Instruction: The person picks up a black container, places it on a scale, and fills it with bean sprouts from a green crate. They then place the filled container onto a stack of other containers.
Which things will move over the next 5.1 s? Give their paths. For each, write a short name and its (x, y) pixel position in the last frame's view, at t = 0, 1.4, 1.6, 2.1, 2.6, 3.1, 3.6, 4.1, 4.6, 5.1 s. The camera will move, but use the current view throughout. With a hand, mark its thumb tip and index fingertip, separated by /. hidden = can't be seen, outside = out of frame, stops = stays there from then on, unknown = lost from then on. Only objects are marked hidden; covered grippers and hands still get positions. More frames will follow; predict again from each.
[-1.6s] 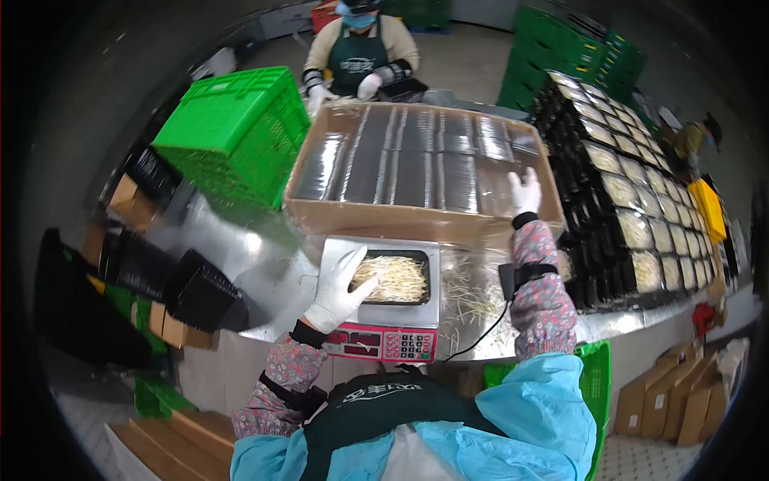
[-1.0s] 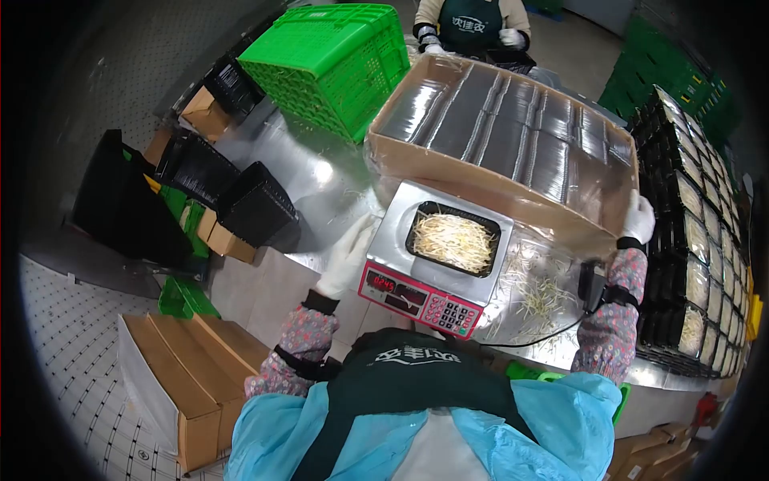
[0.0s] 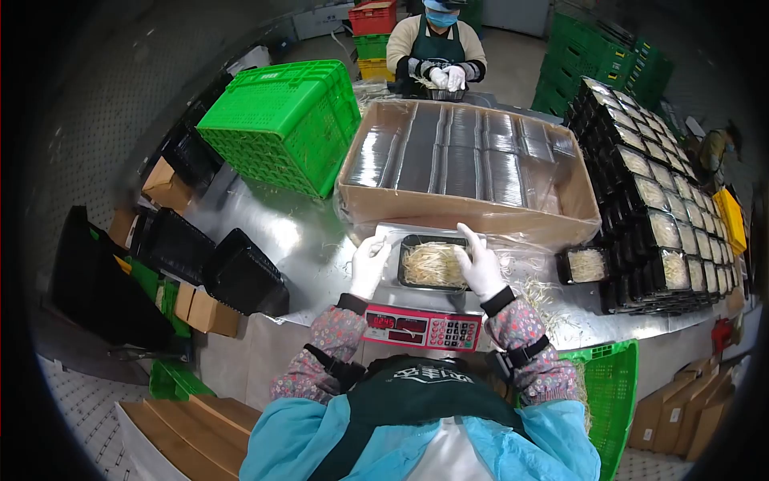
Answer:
black plastic tray of sprouts: (433, 263) (443, 263) (461, 273) (591, 265) stops
clear plastic lid: (427, 257) (447, 263) (466, 273) (594, 263) stops
black plastic tray: hidden hidden hidden hidden (244, 246) (219, 246) (460, 175) (543, 305) (538, 298) (538, 298)
left hand: (391, 248)/(387, 239) (401, 277)/(399, 268) (416, 282)/(416, 260) (479, 271)/(483, 261) (323, 246)/(298, 228) (229, 245)/(226, 246) (449, 216)/(448, 207) (561, 333)/(578, 320) (588, 389)/(592, 371) (534, 377)/(532, 365)
right hand: (460, 252)/(466, 223) (472, 291)/(483, 290) (495, 301)/(503, 294) (604, 274)/(610, 276) (598, 289)/(590, 290) (564, 271)/(557, 266) (610, 363)/(607, 356) outside (542, 443)/(567, 433) (583, 433)/(592, 424)

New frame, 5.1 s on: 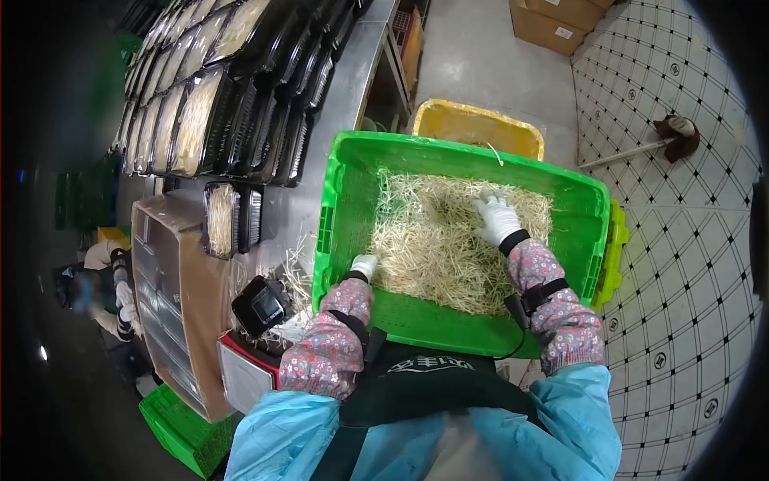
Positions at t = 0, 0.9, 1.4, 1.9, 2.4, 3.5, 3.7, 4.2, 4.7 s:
bunch of bean sprouts: hidden hidden hidden hidden hidden hidden hidden (496, 261) (499, 237)
left hand: (382, 263)/(372, 256) (367, 255)/(378, 262) (378, 217)/(395, 217) (386, 204)/(372, 208) (413, 208)/(437, 214) (499, 225)/(493, 196) (488, 278)/(486, 236) (471, 282)/(482, 240) (466, 310)/(492, 279)
right hand: (478, 227)/(473, 204) (390, 247)/(405, 242) (403, 213)/(420, 218) (443, 194)/(455, 190) (425, 207)/(443, 198) (514, 220)/(524, 202) (497, 266)/(509, 232) (511, 283)/(514, 241) (510, 256)/(518, 219)

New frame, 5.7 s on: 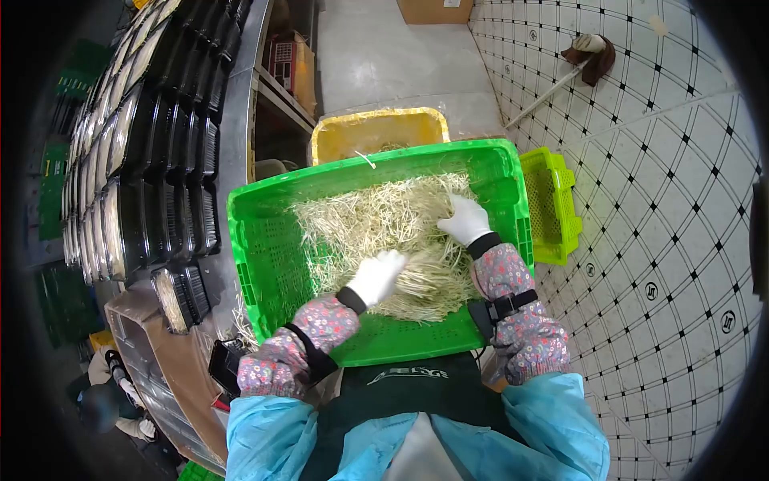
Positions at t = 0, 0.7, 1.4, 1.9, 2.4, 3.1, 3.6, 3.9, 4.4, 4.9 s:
black plastic tray: (226, 366) (226, 366) (226, 366) (233, 353) (220, 367) (242, 443) stops
bunch of bean sprouts: (423, 274) (402, 279) (418, 259) (412, 247) (280, 327) (239, 477) (244, 473) stops
left hand: (393, 278)/(401, 258) (392, 263)/(389, 258) (204, 377)/(194, 381) (226, 380)/(230, 382) (213, 401)/(210, 402) (250, 465)/(242, 461) (246, 463)/(232, 462) (243, 462)/(230, 460) (247, 464)/(230, 464) outside
right hand: (440, 223)/(443, 203) (411, 297)/(410, 238) (417, 272)/(413, 222) (418, 267)/(422, 223) (319, 334)/(290, 283) (244, 464)/(235, 464) (259, 463)/(240, 459) (241, 443)/(228, 437) (208, 441)/(204, 435) (214, 373)/(212, 367)

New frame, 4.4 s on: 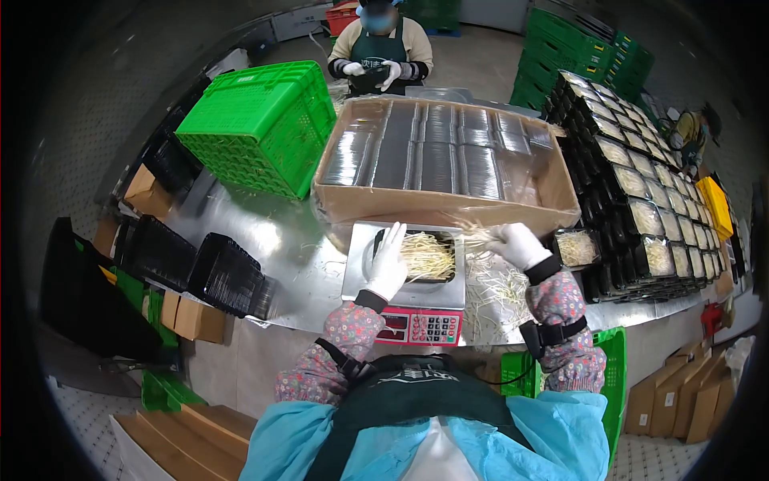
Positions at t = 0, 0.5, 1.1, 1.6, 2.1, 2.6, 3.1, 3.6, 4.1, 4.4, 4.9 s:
left hand: (397, 255)/(402, 228) (328, 234)/(328, 215) (397, 253)/(394, 228) (390, 259)/(393, 242) (427, 275)/(423, 238) (421, 269)/(416, 236) (368, 249)/(364, 233) (404, 259)/(404, 242) (430, 273)/(424, 239) (427, 272)/(428, 241) (376, 260)/(361, 230)
right hand: (489, 247)/(491, 242) (521, 274)/(523, 270) (423, 253)/(424, 243) (500, 260)/(500, 253) (448, 274)/(450, 248) (478, 239)/(483, 237) (429, 251)/(428, 241) (409, 263)/(408, 242) (453, 264)/(454, 262) (433, 271)/(440, 271) (502, 179)/(511, 178)

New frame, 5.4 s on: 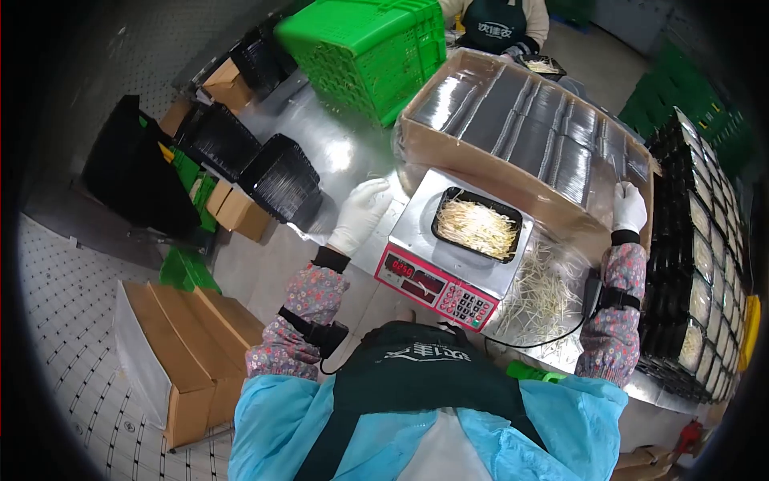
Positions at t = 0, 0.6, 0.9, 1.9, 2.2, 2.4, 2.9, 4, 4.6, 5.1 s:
black plastic tray: (477, 226) (477, 226) (477, 226) (472, 227) (475, 228) (480, 227) (531, 290) (640, 291) stops
bunch of bean sprouts: (476, 227) (476, 227) (476, 227) (473, 228) (474, 229) (479, 228) (530, 290) (644, 291) stops
clear plastic lid: (603, 192) (604, 251) (500, 211) (471, 226) (474, 227) (478, 225) (528, 287) (644, 290) stops
left hand: (388, 199)/(386, 188) (459, 194)/(456, 189) (447, 139)/(483, 164) (447, 195)/(448, 192) (439, 216)/(439, 218) (440, 238)/(441, 237) (510, 255)/(511, 246) (385, 199)/(390, 193) (302, 188)/(281, 169) (272, 172)/(269, 171)
right hand: (617, 184)/(621, 186) (643, 267)/(644, 258) (563, 259)/(558, 244) (509, 209)/(509, 214) (514, 234)/(518, 244) (508, 259)/(515, 259) (559, 293)/(568, 289) (563, 277)/(576, 273) (521, 256)/(532, 236) (457, 220)/(477, 193)

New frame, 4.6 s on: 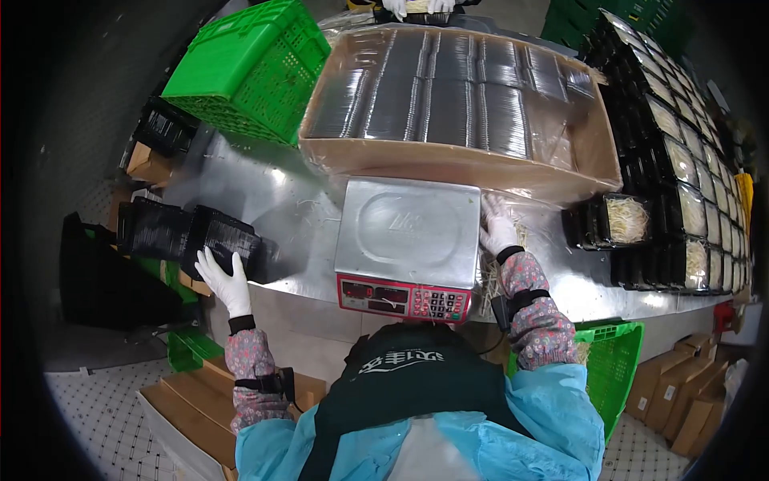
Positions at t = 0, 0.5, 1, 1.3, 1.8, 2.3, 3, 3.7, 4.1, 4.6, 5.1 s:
black plastic tray: (207, 243) (205, 240) (164, 207) (345, 131) (460, 171) (543, 250) (532, 249) stops
left hand: (234, 256)/(207, 248) (205, 250)/(203, 249) (174, 238)/(168, 237) (317, 183)/(312, 170) (431, 209)/(429, 195) (526, 268)/(534, 262) (574, 400)/(590, 388) (545, 348)/(544, 330) (577, 342)/(574, 325) (512, 325)/(506, 326) (551, 356)/(543, 366)
right hand: (480, 229)/(484, 204) (391, 230)/(400, 194) (479, 233)/(507, 212) (356, 291)/(359, 260) (384, 333)/(376, 311) (495, 377)/(523, 364) (526, 440)/(556, 434) (560, 429)/(576, 421) (581, 361)/(591, 359) (571, 364)/(572, 361) (556, 363)/(551, 364)

